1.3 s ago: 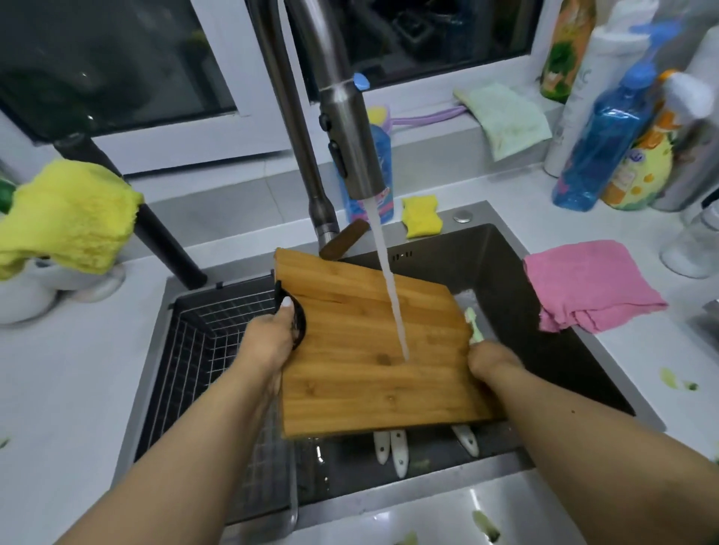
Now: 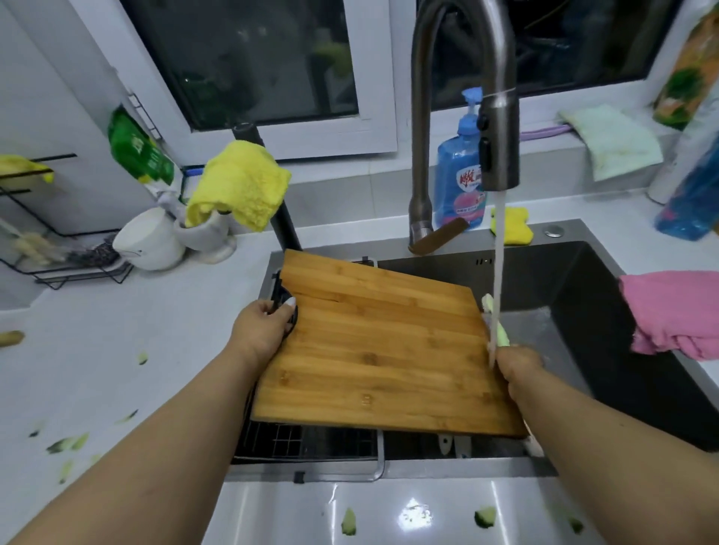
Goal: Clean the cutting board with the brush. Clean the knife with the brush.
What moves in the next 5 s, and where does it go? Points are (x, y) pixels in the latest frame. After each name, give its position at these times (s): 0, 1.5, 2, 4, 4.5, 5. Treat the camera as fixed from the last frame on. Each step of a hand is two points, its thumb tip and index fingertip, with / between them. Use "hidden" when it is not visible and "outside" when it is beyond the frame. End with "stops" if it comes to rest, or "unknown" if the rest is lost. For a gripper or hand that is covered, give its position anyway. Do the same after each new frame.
bamboo cutting board: (382, 351) (279, 335) (283, 358) (237, 370) stops
light green toothbrush: (498, 328) (360, 312) (365, 312) (523, 357) (512, 377) (507, 373)
slim white-handled knife: (445, 444) (445, 444) (445, 444) (445, 444) (445, 444) (444, 407)
left hand: (295, 294)/(289, 314) (112, 295)/(127, 314) (165, 305)/(170, 327) (490, 375)/(486, 376) (452, 385)/(448, 392) (452, 388)/(446, 398)
right hand: (490, 344)/(497, 351) (354, 326)/(378, 333) (358, 329)/(372, 332) (520, 369)/(527, 384) (506, 378)/(509, 389) (504, 386)/(506, 389)

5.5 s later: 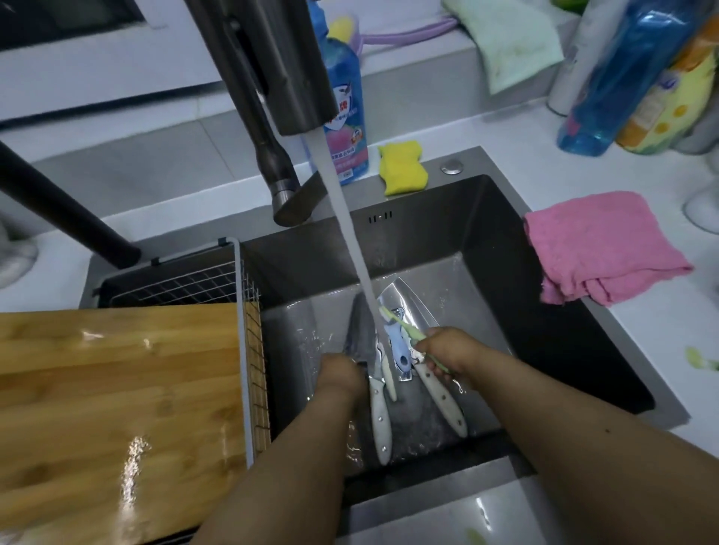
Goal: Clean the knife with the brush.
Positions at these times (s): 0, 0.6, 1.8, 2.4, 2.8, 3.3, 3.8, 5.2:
light green toothbrush: (412, 333) (423, 349) (441, 319) (422, 353) (431, 338) (423, 348) (440, 337) (407, 364)
slim white-handled knife: (359, 346) (367, 350) (378, 355) (386, 374) (386, 374) (381, 375) (379, 376) (373, 375)
left hand: (349, 363)/(343, 364) (363, 377)/(343, 366) (372, 383)/(357, 371) (398, 376)/(398, 393) (405, 402)/(394, 398) (398, 402)/(385, 397) (388, 413)/(373, 389) (372, 409)/(363, 391)
right hand: (414, 344)/(413, 346) (435, 359)/(422, 344) (452, 334)/(445, 326) (435, 364)/(421, 351) (450, 357)/(438, 343) (443, 362)/(430, 350) (452, 355)/(445, 344) (440, 381)/(421, 367)

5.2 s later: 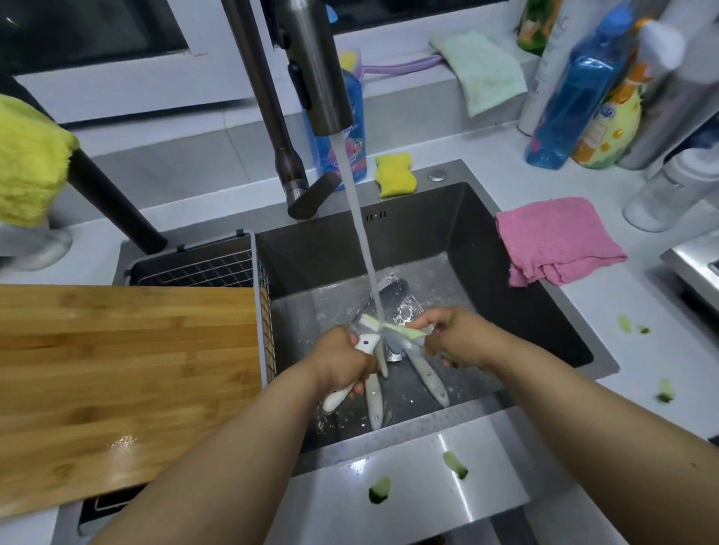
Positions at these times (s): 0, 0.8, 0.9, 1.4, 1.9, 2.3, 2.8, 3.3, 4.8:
light green toothbrush: (398, 330) (420, 312) (413, 324) (418, 306) (408, 314) (388, 310) (375, 317) (381, 318) (413, 317)
slim white-handled knife: (370, 339) (365, 338) (365, 337) (359, 334) (312, 315) (199, 327) (231, 352) (239, 359) (251, 364)
white-handled cleaver: (373, 382) (373, 382) (373, 382) (373, 382) (373, 382) (373, 382) (373, 382) (373, 382) (383, 335)
left hand: (368, 367)/(361, 353) (358, 341)/(363, 355) (362, 338)/(366, 353) (365, 337)/(367, 345) (320, 325)/(319, 322) (206, 334)/(207, 336) (234, 356)/(228, 366) (232, 357)/(229, 377) (381, 379)/(382, 381)
right hand: (424, 343)/(409, 332) (433, 328)/(424, 315) (423, 340)/(414, 325) (429, 322)/(422, 310) (413, 324)/(405, 313) (394, 322)/(391, 311) (386, 331)/(382, 322) (391, 331)/(387, 321) (424, 322)/(416, 318)

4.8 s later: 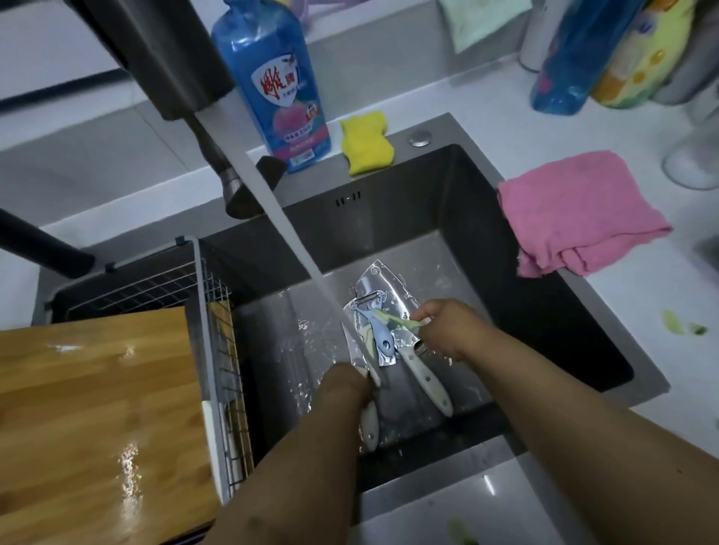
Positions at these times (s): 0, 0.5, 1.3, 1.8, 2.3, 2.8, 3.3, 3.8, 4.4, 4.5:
light green toothbrush: (402, 321) (413, 317) (378, 347) (413, 317) (436, 302) (413, 342) (370, 348) (372, 347) (402, 334) (391, 355)
white-handled cleaver: (361, 365) (347, 360) (348, 350) (358, 355) (358, 353) (353, 367) (359, 363) (358, 366) (350, 364) (349, 363)
left hand: (372, 393)/(373, 395) (360, 371)/(336, 374) (355, 390)/(322, 376) (356, 397)/(329, 376) (353, 395)/(334, 375) (380, 389)/(371, 399) (372, 395)/(369, 392) (358, 369)/(368, 394) (356, 371)/(363, 393) (356, 372)/(361, 390)
right hand: (416, 327)/(406, 322) (426, 327)/(421, 320) (405, 366)/(392, 347) (431, 336)/(418, 315) (455, 321)/(440, 303) (436, 359)/(424, 344) (401, 361)/(386, 344) (400, 360)/(386, 345) (423, 348)/(409, 332) (411, 369)/(397, 354)

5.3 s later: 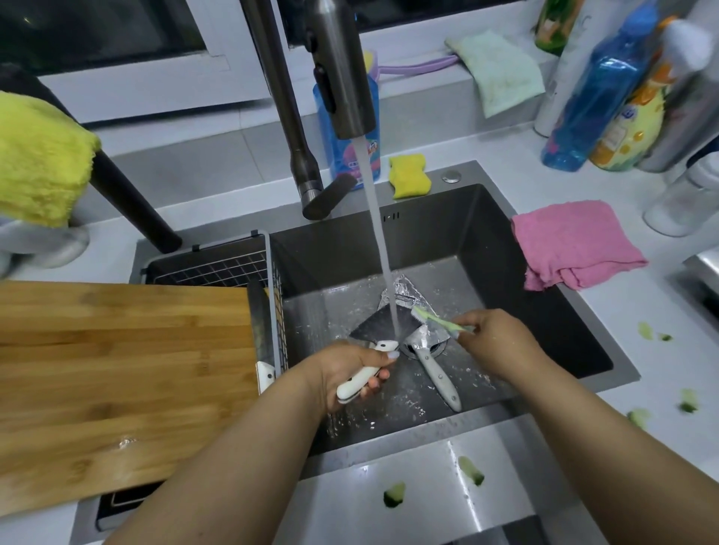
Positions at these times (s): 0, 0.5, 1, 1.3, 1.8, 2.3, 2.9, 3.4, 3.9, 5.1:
light green toothbrush: (443, 323) (456, 327) (460, 329) (416, 355) (426, 328) (454, 309) (420, 328) (394, 329) (396, 333) (420, 328)
white-handled cleaver: (382, 343) (395, 357) (377, 347) (384, 354) (382, 344) (368, 336) (307, 314) (197, 332) (224, 340) (249, 360)
left hand: (397, 360)/(392, 365) (406, 388)/(401, 390) (384, 357)/(385, 363) (375, 355)/(383, 353) (377, 352)/(388, 350) (363, 347)/(370, 350) (304, 327)/(312, 324) (191, 351)/(202, 342) (221, 355)/(228, 347) (212, 318)/(218, 311)
right hand: (453, 331)/(445, 323) (475, 339)/(464, 334) (473, 340)/(464, 335) (435, 360)/(425, 350) (438, 333)/(431, 325) (469, 321)/(462, 314) (427, 334)/(419, 326) (405, 338)/(401, 330) (406, 342)/(403, 336) (426, 334)/(421, 332)

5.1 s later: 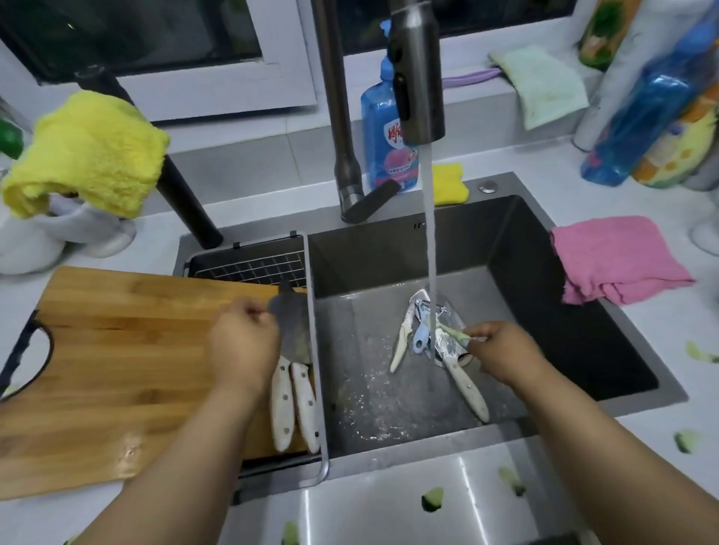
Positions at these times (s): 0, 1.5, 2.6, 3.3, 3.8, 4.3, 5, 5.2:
light green toothbrush: (458, 335) (512, 319) (473, 329) (462, 336) (470, 340) (463, 329) (459, 331) (453, 336)
broad pointed white-handled knife: (452, 358) (449, 354) (410, 334) (426, 350) (436, 348) (432, 343) (429, 343) (425, 343)
left hand: (261, 312)/(266, 306) (475, 387)/(460, 392) (410, 367)/(396, 356) (421, 377)/(407, 365) (433, 376)/(416, 361) (427, 372)/(412, 358) (424, 370)/(410, 357) (421, 367)/(408, 358)
right hand: (465, 342)/(459, 339) (524, 326)/(517, 320) (489, 339)/(483, 333) (472, 349)/(464, 340) (485, 347)/(477, 339) (474, 340)/(465, 334) (477, 341)/(466, 336) (472, 343)/(463, 337)

